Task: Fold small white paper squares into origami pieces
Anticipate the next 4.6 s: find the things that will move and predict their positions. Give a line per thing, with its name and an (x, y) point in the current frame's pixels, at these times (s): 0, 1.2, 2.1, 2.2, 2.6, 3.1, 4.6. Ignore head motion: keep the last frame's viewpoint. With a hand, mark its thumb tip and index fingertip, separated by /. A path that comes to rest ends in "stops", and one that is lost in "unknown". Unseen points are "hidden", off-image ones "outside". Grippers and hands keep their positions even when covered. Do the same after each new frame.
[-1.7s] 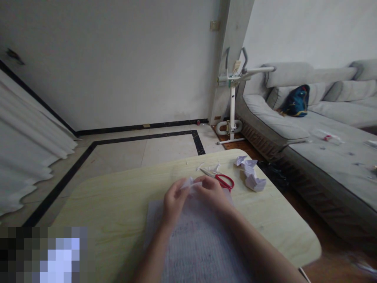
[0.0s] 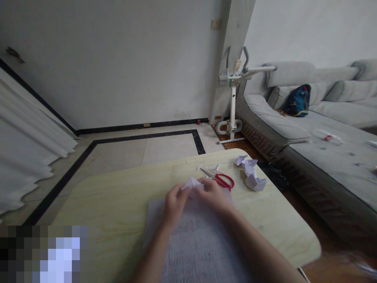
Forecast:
left hand: (190, 187)/(190, 188) (191, 190)/(192, 193) (191, 190)/(192, 191) (191, 189)/(193, 191) (193, 190)/(193, 187) (195, 190)/(195, 191) (193, 190)/(193, 199)

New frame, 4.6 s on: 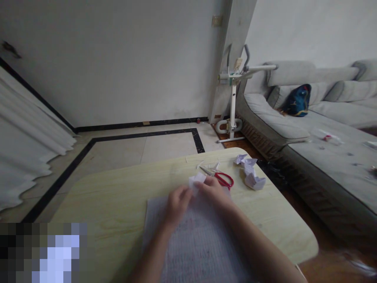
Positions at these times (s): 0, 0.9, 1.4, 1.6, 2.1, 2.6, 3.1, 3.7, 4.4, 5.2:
left hand: (192, 189)/(193, 197) (193, 189)/(191, 197) (190, 187)/(192, 189) (189, 185)/(191, 187) (187, 184)/(191, 186) (190, 185)/(190, 181) (188, 185)/(189, 185) (189, 185)/(191, 187) (190, 187)/(192, 193) (194, 191)/(196, 181)
right hand: (196, 183)/(195, 188) (195, 183)/(194, 187) (194, 184)/(195, 187) (196, 180)/(195, 180) (195, 184)/(195, 183) (195, 186)/(195, 180) (194, 187)/(193, 181) (194, 181)/(194, 185) (193, 184)/(195, 189) (195, 181)/(197, 188)

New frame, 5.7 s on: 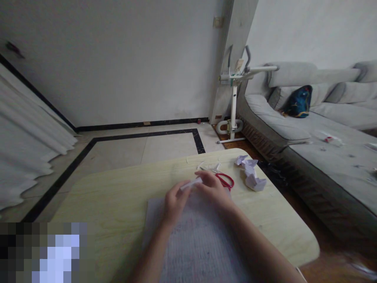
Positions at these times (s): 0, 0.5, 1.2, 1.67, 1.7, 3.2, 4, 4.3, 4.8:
left hand: (190, 186)/(190, 183) (188, 185)/(188, 188) (188, 185)/(188, 192) (187, 184)/(187, 195) (187, 184)/(187, 195) (188, 187)/(189, 198) (186, 184)/(187, 184) (188, 186)/(188, 188) (190, 187)/(190, 191)
right hand: (196, 184)/(196, 175) (196, 182)/(194, 186) (195, 185)/(193, 187) (195, 185)/(193, 186) (195, 185)/(193, 186) (194, 188)/(194, 190) (196, 183)/(198, 187) (196, 183)/(197, 188) (195, 185)/(197, 191)

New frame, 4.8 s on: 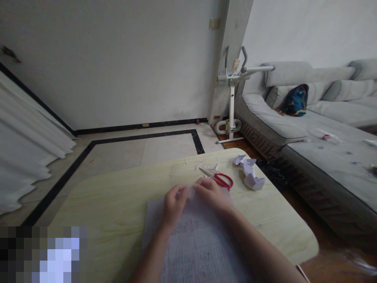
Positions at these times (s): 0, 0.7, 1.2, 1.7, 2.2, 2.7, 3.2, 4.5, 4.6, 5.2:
small folded white paper: (191, 191) (191, 190) (189, 189) (188, 188) (185, 185) (187, 183) (190, 186) stops
left hand: (189, 188)/(189, 192) (187, 187)/(187, 197) (185, 186)/(186, 195) (183, 185)/(184, 197) (187, 187)/(188, 192) (189, 190)/(193, 181) (193, 190)/(192, 182) (196, 196)/(191, 188) (195, 198)/(191, 189) (188, 186)/(188, 188)
right hand: (194, 186)/(196, 192) (194, 185)/(195, 191) (195, 185)/(193, 187) (194, 184)/(196, 196) (193, 187)/(189, 183) (193, 185)/(187, 183) (193, 186)/(191, 189) (195, 188)/(197, 191) (196, 187)/(197, 190) (194, 188)/(194, 183)

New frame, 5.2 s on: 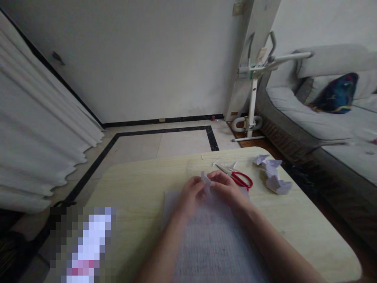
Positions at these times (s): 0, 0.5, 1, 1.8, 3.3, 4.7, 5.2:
left hand: (204, 181)/(204, 183) (202, 180)/(198, 172) (204, 182)/(204, 176) (207, 183)/(207, 181) (204, 183)/(204, 190) (203, 186)/(206, 191) (207, 185)/(206, 180)
right hand: (211, 183)/(211, 179) (207, 185)/(205, 174) (207, 184)/(203, 176) (209, 180)/(208, 182) (210, 185)/(208, 185) (209, 186)/(206, 184) (211, 184)/(209, 181)

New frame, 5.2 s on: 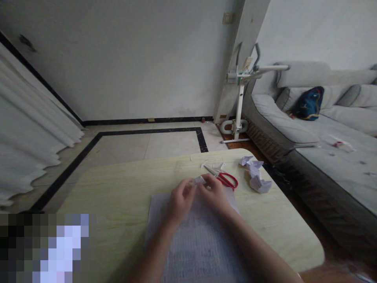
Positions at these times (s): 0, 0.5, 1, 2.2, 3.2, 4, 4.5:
left hand: (196, 187)/(195, 182) (185, 179)/(189, 186) (192, 183)/(190, 182) (191, 185)/(193, 183) (193, 184)/(195, 184) (191, 183)/(192, 191) (191, 183)/(191, 194)

